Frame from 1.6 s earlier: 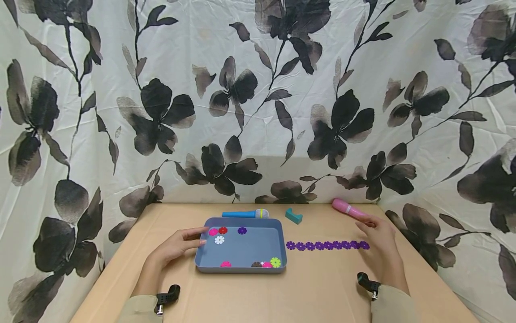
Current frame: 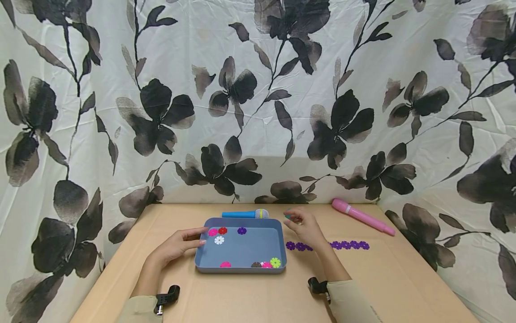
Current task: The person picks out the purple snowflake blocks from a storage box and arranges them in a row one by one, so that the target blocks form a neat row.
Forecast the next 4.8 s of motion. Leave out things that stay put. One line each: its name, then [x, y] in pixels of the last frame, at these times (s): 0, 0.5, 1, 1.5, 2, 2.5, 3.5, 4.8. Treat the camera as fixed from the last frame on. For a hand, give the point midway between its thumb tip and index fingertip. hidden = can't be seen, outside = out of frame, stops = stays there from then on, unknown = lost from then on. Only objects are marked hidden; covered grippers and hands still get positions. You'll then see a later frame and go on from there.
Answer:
purple snowflake block: [242, 231] [242, 231] [242, 231] [242, 231] [246, 236] [251, 239] [298, 220] [342, 220]
right hand: [282, 219] [269, 224] [255, 229] [240, 232] [243, 238] [247, 239] [299, 222] [344, 220]

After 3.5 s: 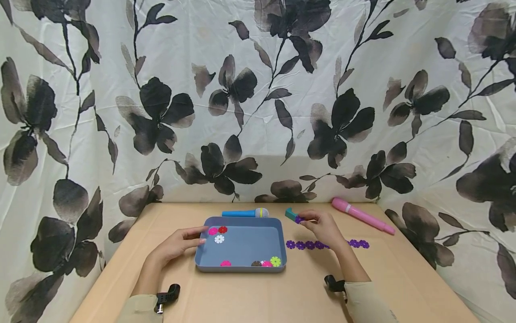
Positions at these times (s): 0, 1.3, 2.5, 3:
purple snowflake block: [298, 219] [342, 219] [369, 232] [373, 240]
right hand: [299, 221] [344, 219] [369, 233] [376, 241]

